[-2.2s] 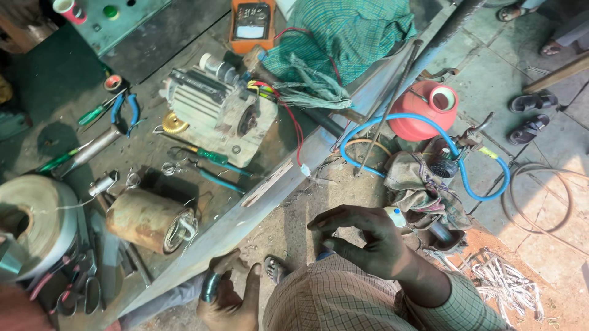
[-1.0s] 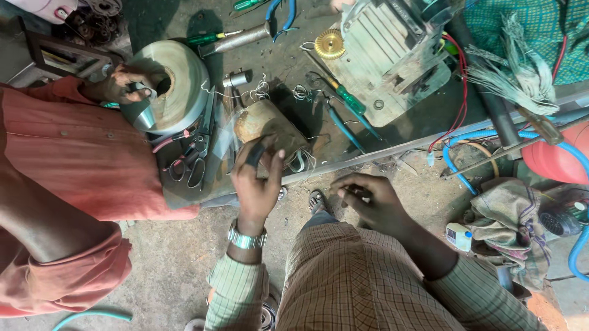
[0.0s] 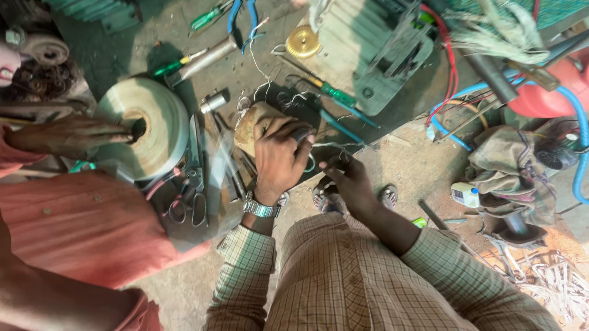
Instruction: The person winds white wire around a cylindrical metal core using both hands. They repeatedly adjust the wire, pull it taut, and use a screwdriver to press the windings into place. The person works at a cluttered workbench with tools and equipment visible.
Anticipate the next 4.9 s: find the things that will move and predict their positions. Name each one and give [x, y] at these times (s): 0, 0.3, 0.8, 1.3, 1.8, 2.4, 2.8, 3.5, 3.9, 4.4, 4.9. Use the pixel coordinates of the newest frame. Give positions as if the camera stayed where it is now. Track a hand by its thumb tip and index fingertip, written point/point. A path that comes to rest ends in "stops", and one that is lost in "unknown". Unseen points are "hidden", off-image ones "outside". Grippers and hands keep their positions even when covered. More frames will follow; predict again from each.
rusty cylindrical stator core with white windings: [267, 131] [267, 135] [258, 146] [268, 137] [267, 135] [274, 136] [258, 143] [251, 146] [260, 139] [258, 144] [292, 101]
left hand: [311, 139]/[309, 133] [314, 140]/[310, 132] [318, 150]/[305, 145] [327, 144]/[317, 138] [317, 136]/[311, 140] [242, 183]/[225, 165] [199, 200]/[183, 196] [190, 223]/[171, 211] [202, 227]/[189, 226] [218, 254]/[205, 251] [249, 249]/[235, 237]
right hand: [325, 164]/[324, 156] [320, 154]/[309, 158] [304, 145]/[301, 165] [314, 143]/[313, 163] [318, 146]/[314, 159] [317, 143]/[316, 151] [308, 146]/[308, 152] [305, 147]/[305, 152] [316, 140]/[317, 140] [310, 131]/[310, 141] [318, 107]/[314, 106]

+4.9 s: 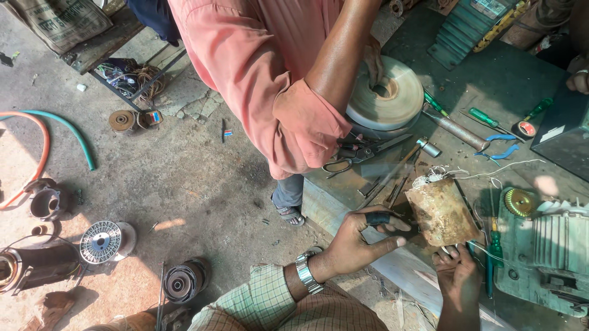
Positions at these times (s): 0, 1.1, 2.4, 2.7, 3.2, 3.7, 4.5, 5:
rusty cylindrical stator core with white windings: [442, 213] [440, 211] [436, 212] [433, 210] [433, 207] [434, 209] [437, 211] [430, 207]
left hand: [404, 244]/[408, 228] [418, 245]/[414, 233] [422, 199]/[421, 175] [423, 193]/[431, 175] [424, 189]/[431, 172] [425, 194]/[424, 178] [413, 206]/[408, 195] [408, 209]/[411, 185]
right hand: [461, 240]/[457, 236] [459, 240]/[457, 238] [455, 242]/[453, 242] [452, 241]/[448, 237] [454, 238]/[446, 241] [460, 242]/[457, 235] [472, 232]/[478, 227] [467, 220]/[467, 219]

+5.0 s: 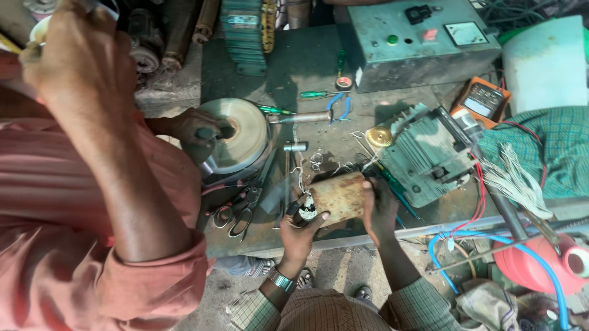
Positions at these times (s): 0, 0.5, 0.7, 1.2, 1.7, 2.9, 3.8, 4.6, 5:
rusty cylindrical stator core with white windings: [339, 198] [341, 200] [344, 205] [351, 207] [353, 207] [357, 209] [369, 204] [378, 211] [382, 215]
small thin metal pick tool: hidden hidden hidden [376, 183] [377, 187] [381, 186] [388, 180] hidden hidden
left hand: [326, 215]/[313, 193] [331, 225]/[322, 217] [328, 238]/[319, 217] [282, 230]/[276, 214] [286, 230]/[287, 220] [320, 226]/[317, 211] [348, 224]/[338, 213] [379, 248]/[369, 244] [382, 250]/[365, 233]
right hand: [368, 184]/[368, 182] [356, 175]/[355, 169] [357, 178]/[354, 173] [366, 183]/[361, 177] [364, 182]/[361, 176] [368, 178]/[364, 171] [379, 179]/[376, 173] [362, 182]/[362, 183] [397, 197]/[402, 177]

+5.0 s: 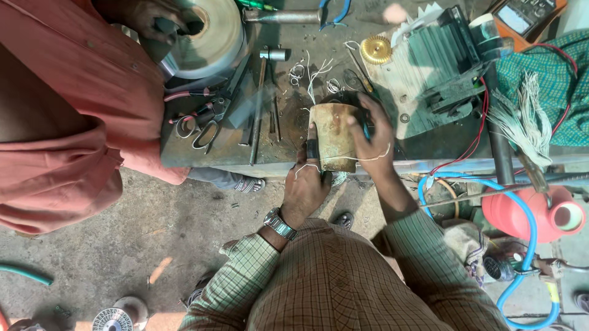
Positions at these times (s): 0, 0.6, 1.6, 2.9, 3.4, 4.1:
rusty cylindrical stator core with white windings: [334, 138] [336, 140] [326, 136] [324, 122] [324, 122] [327, 126]
small thin metal pick tool: hidden hidden hidden [337, 153] [352, 159] [354, 166]
left hand: [331, 174]/[316, 156] [324, 179]/[308, 133] [314, 165]/[315, 131] [318, 130]/[308, 125] stops
right hand: [349, 118]/[361, 96] [332, 179]/[359, 140] [342, 164]/[344, 139] [340, 159]/[340, 153] [361, 162]/[357, 159] [360, 174]/[359, 168]

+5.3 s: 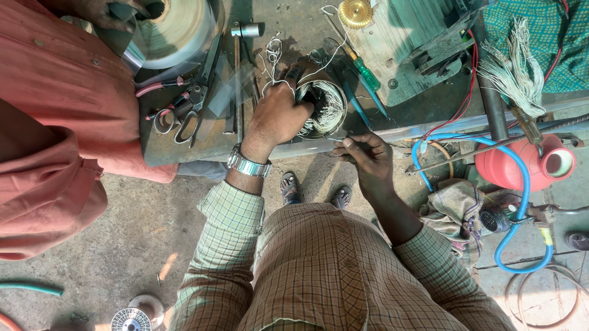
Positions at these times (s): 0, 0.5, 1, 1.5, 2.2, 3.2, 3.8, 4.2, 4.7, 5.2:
rusty cylindrical stator core with white windings: [316, 99] [318, 100] [318, 99] [315, 100] [311, 110] [345, 100] [330, 105] [350, 102] [334, 106] [330, 105]
small thin metal pick tool: [341, 141] [352, 138] [338, 142] [379, 164] [393, 164] [415, 166] [425, 166] [421, 169] [419, 170] [412, 170]
left hand: [309, 108]/[292, 100] [311, 107]/[293, 94] [312, 105]/[295, 94] [309, 107]/[296, 104] [302, 118]/[286, 109] [336, 105]/[321, 91] [325, 116]/[303, 93] [331, 107]/[318, 91] [340, 134]/[297, 100] [326, 121]/[307, 92]
right hand: [349, 142]/[348, 140] [350, 140]/[352, 131] [343, 147]/[343, 139] [382, 169]/[381, 163] [397, 169]/[398, 163] [420, 169]/[420, 163] [431, 169]/[430, 163] [427, 172]/[426, 166] [425, 175]/[424, 169] [418, 174]/[416, 169]

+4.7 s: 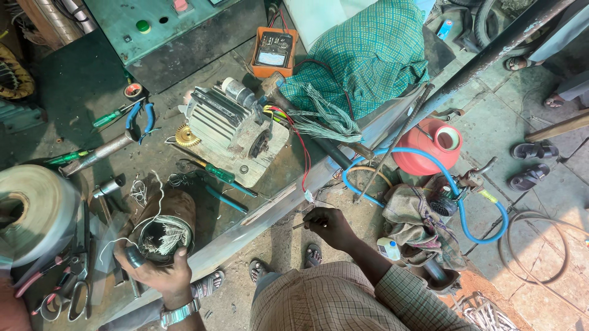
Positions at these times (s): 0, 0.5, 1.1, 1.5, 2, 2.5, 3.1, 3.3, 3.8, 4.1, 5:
rusty cylindrical stator core with white windings: [166, 227] [159, 229] [163, 230] [160, 229] [140, 234] [133, 246] [176, 223] [150, 227] [138, 214] [138, 210] [136, 217]
small thin metal pick tool: [302, 223] [297, 227] [297, 231] [294, 235] [262, 244] [217, 246] hidden hidden hidden [138, 263] [124, 249]
left hand: [183, 246]/[124, 242] [160, 244]/[130, 231] [162, 245]/[134, 233] [163, 248]/[122, 235] [144, 258]/[110, 244] [148, 277]/[123, 263] [211, 239]/[194, 226] [184, 243]/[169, 241] [159, 227]/[152, 226] [162, 228]/[160, 233] [160, 231]/[156, 231]
right hand: [308, 225]/[306, 220] [302, 228]/[300, 223] [304, 232]/[301, 227] [302, 235]/[298, 230] [270, 246]/[268, 239] [228, 246]/[222, 240] [235, 219]/[229, 217] [236, 212]/[231, 210] [219, 252]/[215, 249] [145, 277]/[132, 270] [152, 261]/[135, 251]

